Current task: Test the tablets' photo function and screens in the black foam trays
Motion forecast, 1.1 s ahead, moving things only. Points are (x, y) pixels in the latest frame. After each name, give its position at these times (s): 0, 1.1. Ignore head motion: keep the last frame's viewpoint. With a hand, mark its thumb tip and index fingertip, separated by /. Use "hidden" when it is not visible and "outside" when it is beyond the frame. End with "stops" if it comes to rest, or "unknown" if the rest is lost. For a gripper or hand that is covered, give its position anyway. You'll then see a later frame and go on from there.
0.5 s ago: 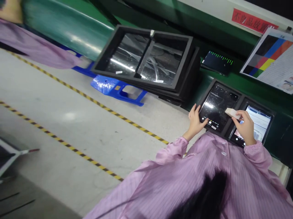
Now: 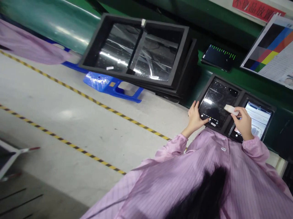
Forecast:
small white sponge block: (231, 109) (267, 139)
left hand: (209, 119)/(199, 101) (206, 112)/(195, 96)
right hand: (233, 114)/(234, 112) (263, 138)/(263, 139)

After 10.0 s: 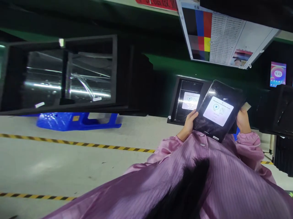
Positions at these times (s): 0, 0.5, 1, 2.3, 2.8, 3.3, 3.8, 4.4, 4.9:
black tablet with screen sticker: (218, 111) (215, 107) (223, 104) (223, 76) (223, 75) (216, 78) (208, 95) (207, 108) (207, 106)
right hand: (232, 106)/(233, 106) (218, 114)/(228, 101) (228, 108)/(238, 100) (226, 99)/(230, 87) (226, 99)/(230, 87) (224, 100)/(229, 85) (212, 125)/(218, 106) (244, 106)/(251, 103) (247, 105)/(256, 106)

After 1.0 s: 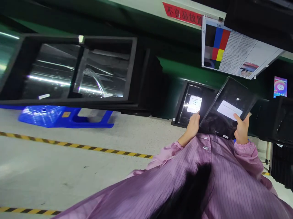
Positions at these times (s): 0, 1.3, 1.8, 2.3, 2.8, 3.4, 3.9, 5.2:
small white sponge block: (247, 114) (247, 114) (247, 114) (247, 114) (247, 114) (247, 114) (254, 113) (224, 114)
black tablet with screen sticker: (228, 109) (234, 84) (233, 84) (226, 87) (216, 101) (216, 112) (213, 110) (212, 111)
left hand: (198, 114)/(201, 111) (214, 123)/(198, 104) (214, 123)/(198, 103) (198, 111)/(195, 102) unknown
right hand: (234, 114)/(242, 107) (238, 104)/(240, 94) (238, 104)/(239, 94) (236, 104)/(238, 92) (219, 129)/(224, 111) (245, 114)/(251, 110) (249, 112)/(258, 113) (215, 129)/(225, 115)

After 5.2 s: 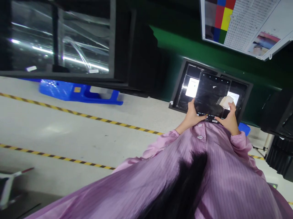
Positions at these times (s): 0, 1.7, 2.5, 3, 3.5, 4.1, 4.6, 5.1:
small white sponge block: (226, 102) (261, 97) (256, 97) (253, 97) stops
black tablet with screen sticker: (212, 97) (221, 99) (264, 70) (283, 58) (286, 61) stops
left hand: (207, 116)/(195, 97) (195, 101)/(195, 100) (198, 87)/(198, 83) unknown
right hand: (215, 117)/(227, 103) (256, 98)/(264, 95) unknown

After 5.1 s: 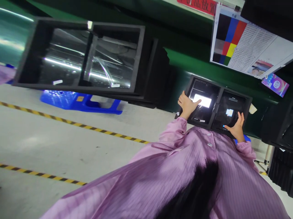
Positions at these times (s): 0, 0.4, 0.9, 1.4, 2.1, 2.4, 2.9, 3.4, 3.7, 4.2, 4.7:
black tablet with white label: (202, 102) (202, 102) (202, 102) (202, 102) (202, 102) (202, 102) (202, 102) (202, 102) (203, 102) (202, 104) (198, 108)
black tablet with white label: (230, 113) (230, 113) (230, 113) (229, 115) (247, 92) (246, 90) (246, 92) (236, 116) (230, 114) (225, 131) (225, 131)
left hand: (199, 100)/(184, 91) (195, 110)/(182, 94) (197, 115)/(183, 93) (198, 110)/(186, 93) (223, 124)/(210, 99) (223, 122)/(207, 101) (223, 124)/(209, 101) (197, 84)/(197, 81) (203, 82)/(199, 79) (197, 78)/(200, 82) (181, 94)/(189, 98)
right hand: (224, 125)/(238, 112) (237, 114)/(244, 111) (247, 105)/(245, 109) (241, 111)/(240, 115) (271, 111)/(259, 99) (269, 110)/(257, 98) (270, 110)/(259, 96) (253, 113)/(254, 107) (241, 109)/(248, 105) (212, 104)/(213, 105) (220, 99)/(219, 99)

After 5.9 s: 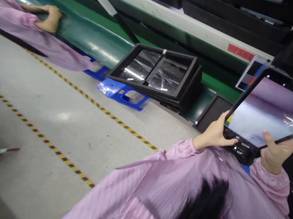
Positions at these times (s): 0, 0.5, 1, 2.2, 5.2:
small white sponge block: (266, 138) (266, 138) (266, 138) (266, 138) (245, 133)
black tablet with white label: (263, 113) (270, 107) (269, 107) (236, 125) (219, 117)
left hand: (238, 142)/(232, 110) (238, 141)/(231, 109) (238, 142)/(229, 108) (212, 111)/(217, 121) unknown
right hand: (260, 130)/(289, 118) (259, 129)/(292, 118) (259, 129)/(290, 117) (283, 140)/outside (241, 136)/(244, 129)

